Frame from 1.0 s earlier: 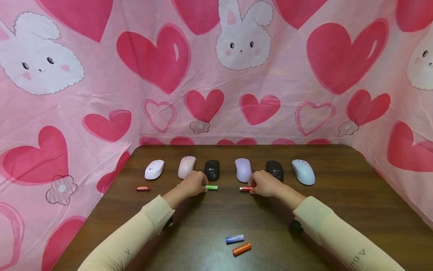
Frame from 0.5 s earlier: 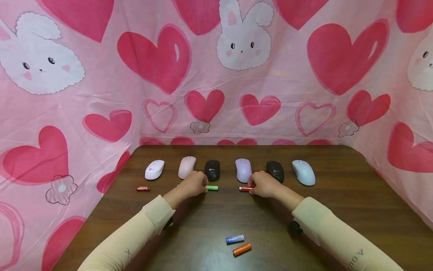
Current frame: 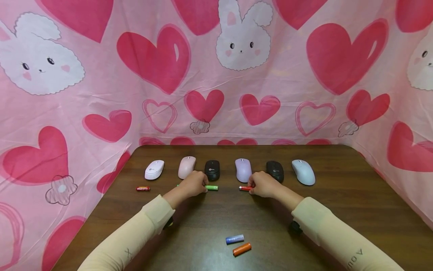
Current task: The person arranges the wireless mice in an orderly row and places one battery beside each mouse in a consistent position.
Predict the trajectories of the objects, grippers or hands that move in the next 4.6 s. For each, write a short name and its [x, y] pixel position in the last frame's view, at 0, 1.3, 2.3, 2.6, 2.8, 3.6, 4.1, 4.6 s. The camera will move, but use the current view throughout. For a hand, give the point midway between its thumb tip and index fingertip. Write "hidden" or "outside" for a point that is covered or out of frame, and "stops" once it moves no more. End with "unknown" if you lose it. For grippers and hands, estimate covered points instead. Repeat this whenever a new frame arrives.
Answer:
left hand: [207, 190] [206, 190] [216, 198] [220, 204] [223, 210] [228, 233] [230, 241] [230, 245]

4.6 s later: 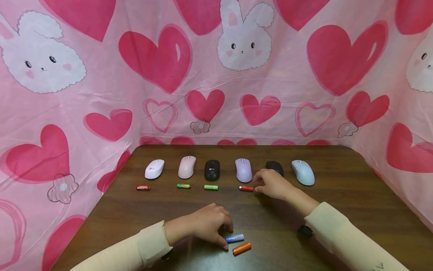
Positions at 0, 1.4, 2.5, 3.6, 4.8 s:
light blue battery: [235, 239] [235, 238] [235, 237] [231, 227] [230, 212]
left hand: [230, 244] [230, 244] [227, 242] [222, 232] [222, 217]
right hand: [255, 187] [250, 220] [250, 244] [250, 249] [249, 249]

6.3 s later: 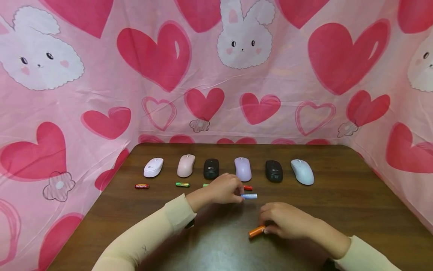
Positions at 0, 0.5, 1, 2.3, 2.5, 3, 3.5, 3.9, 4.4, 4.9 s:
light blue battery: [249, 196] [260, 193] [270, 193] [278, 192] stops
orange battery: [257, 231] [268, 224] [277, 221] [305, 193] [307, 190] stops
left hand: [243, 201] [254, 197] [263, 196] [272, 195] stops
right hand: [264, 235] [274, 228] [283, 225] [313, 198] [315, 196] stops

